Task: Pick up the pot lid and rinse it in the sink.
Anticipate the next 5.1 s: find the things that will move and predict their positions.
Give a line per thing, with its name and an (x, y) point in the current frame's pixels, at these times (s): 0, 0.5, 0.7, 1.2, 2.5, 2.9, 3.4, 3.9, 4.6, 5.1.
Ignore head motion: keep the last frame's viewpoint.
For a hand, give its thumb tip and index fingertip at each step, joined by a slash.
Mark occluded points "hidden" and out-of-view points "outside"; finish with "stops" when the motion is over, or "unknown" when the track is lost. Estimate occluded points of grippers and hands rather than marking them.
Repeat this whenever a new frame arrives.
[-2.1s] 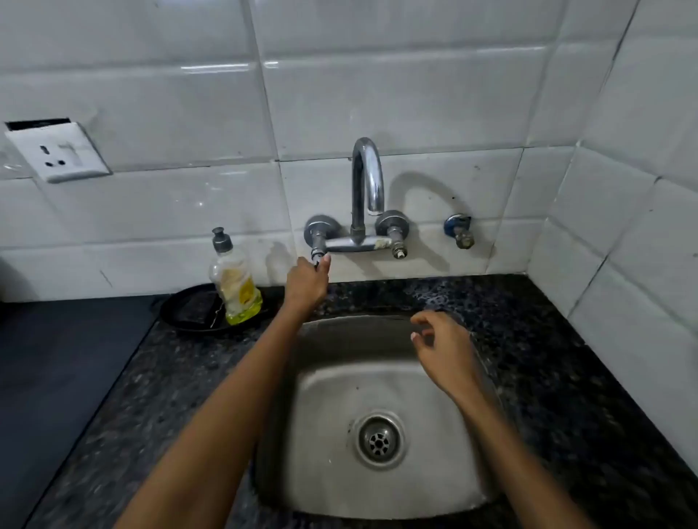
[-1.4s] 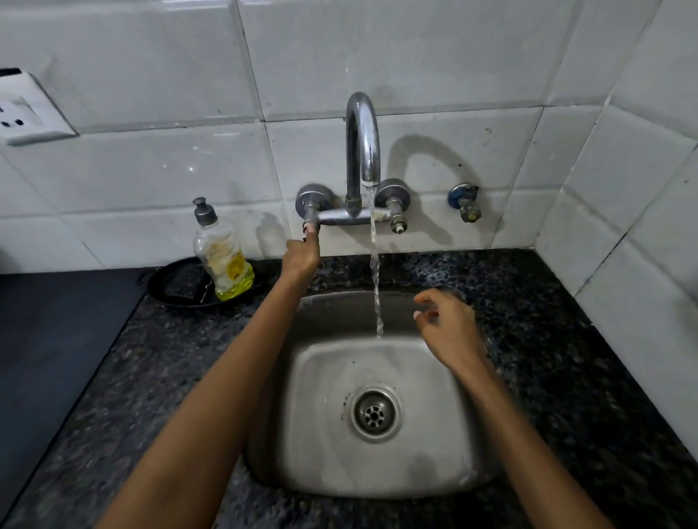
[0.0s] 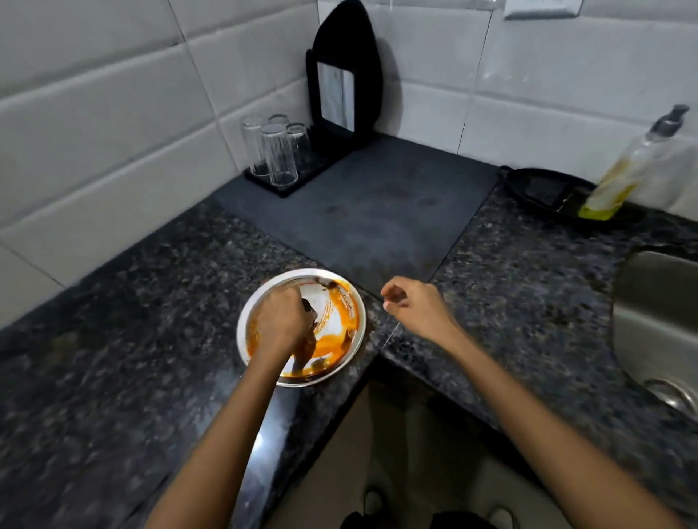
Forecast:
steel pot lid with black knob: (302, 327) (381, 294) (504, 275) outside outside outside outside outside outside outside
left hand: (313, 310)/(299, 310) (387, 270)/(365, 269) (483, 248)/(470, 256) outside outside (692, 318)/outside outside outside outside outside
right hand: (385, 301)/(383, 294) (451, 283)/(445, 275) (560, 269)/(557, 265) outside outside outside outside outside outside outside

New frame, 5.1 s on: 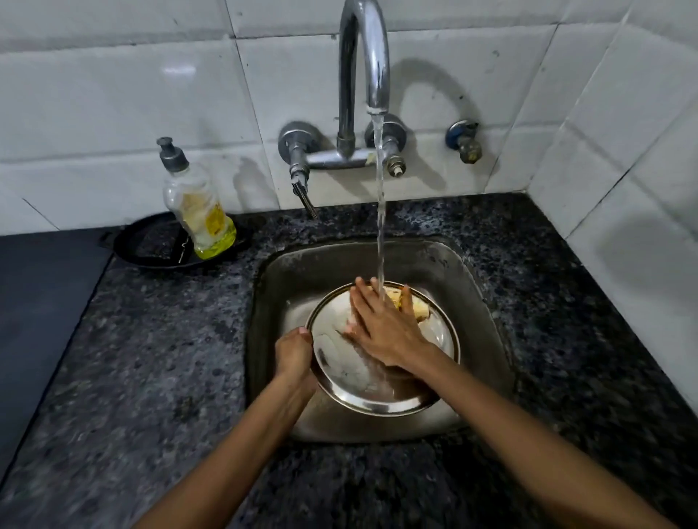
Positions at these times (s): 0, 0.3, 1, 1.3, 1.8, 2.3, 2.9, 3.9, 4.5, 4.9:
steel pot lid with black knob: (383, 347) (364, 343) (379, 320) (381, 331) (374, 323) (366, 325) (380, 299) (378, 305) (366, 320) (370, 316)
left hand: (313, 339)/(322, 336) (299, 331)/(305, 331) (320, 337)/(331, 323) (327, 324)/(330, 332) (355, 258)/(349, 266) (345, 267)/(343, 271) (345, 259)/(355, 272) (369, 250)/(363, 269) (346, 274)/(358, 269) (348, 271)/(357, 270)
right hand: (345, 323)/(349, 286) (365, 319)/(370, 286) (441, 274)/(433, 270) (446, 299)/(432, 302) (386, 249)/(375, 250) (364, 258)/(365, 256) (327, 338)/(340, 297) (381, 248)/(382, 246) (349, 262)/(366, 271) (351, 265)/(365, 265)

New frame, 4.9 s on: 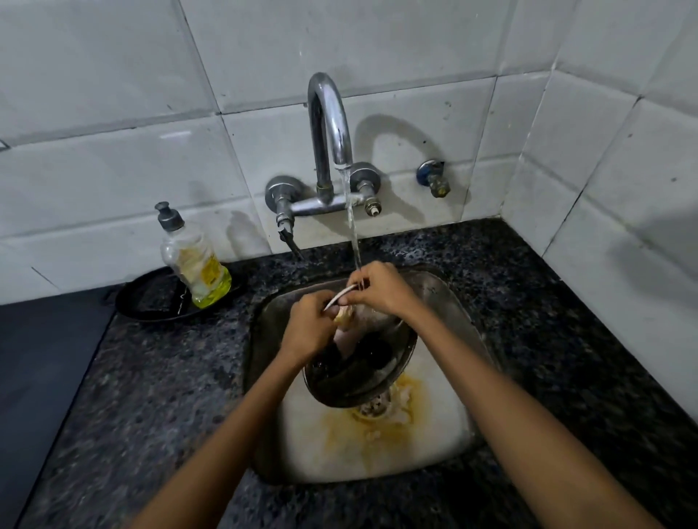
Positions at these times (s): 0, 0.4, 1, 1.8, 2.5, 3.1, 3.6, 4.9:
steel pot lid with black knob: (361, 348) (357, 346) (374, 356) (358, 341) (360, 348) (353, 352) (353, 374) (368, 329)
left hand: (336, 307)/(345, 305) (341, 299)/(340, 317) (316, 342)/(327, 334) (311, 384)/(311, 369) (379, 332)/(361, 303) (295, 350)/(298, 343) (299, 352)/(302, 346) (311, 237)/(297, 256)
right hand: (338, 301)/(352, 300) (332, 304)/(343, 295) (315, 354)/(313, 325) (371, 396)/(355, 344) (405, 344)/(397, 330) (403, 343)/(411, 308) (421, 375)/(400, 347) (386, 272)/(395, 289)

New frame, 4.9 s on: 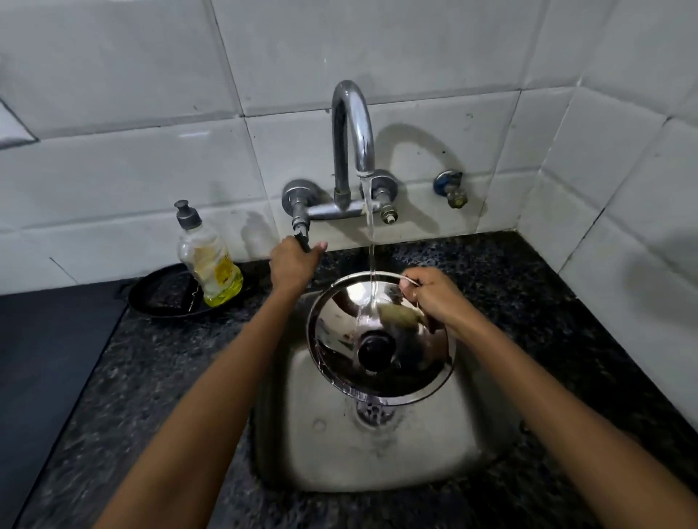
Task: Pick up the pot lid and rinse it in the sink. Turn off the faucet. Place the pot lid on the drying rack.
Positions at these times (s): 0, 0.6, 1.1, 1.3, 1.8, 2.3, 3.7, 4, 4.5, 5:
steel pot lid with black knob: (380, 338) (385, 341) (373, 354) (366, 347) (361, 312) (365, 307) outside outside outside outside
left hand: (325, 241)/(311, 260) (299, 249)/(288, 244) (355, 304)/(356, 305) (344, 295)/(342, 307) (328, 258)/(335, 269) (331, 253)/(340, 258) outside outside outside outside
right hand: (400, 281)/(409, 299) (404, 287)/(408, 303) (381, 290)/(396, 309) (383, 289)/(383, 298) (419, 287)/(412, 270) (425, 279)/(420, 263) (31, 369)/(7, 397) outside outside outside

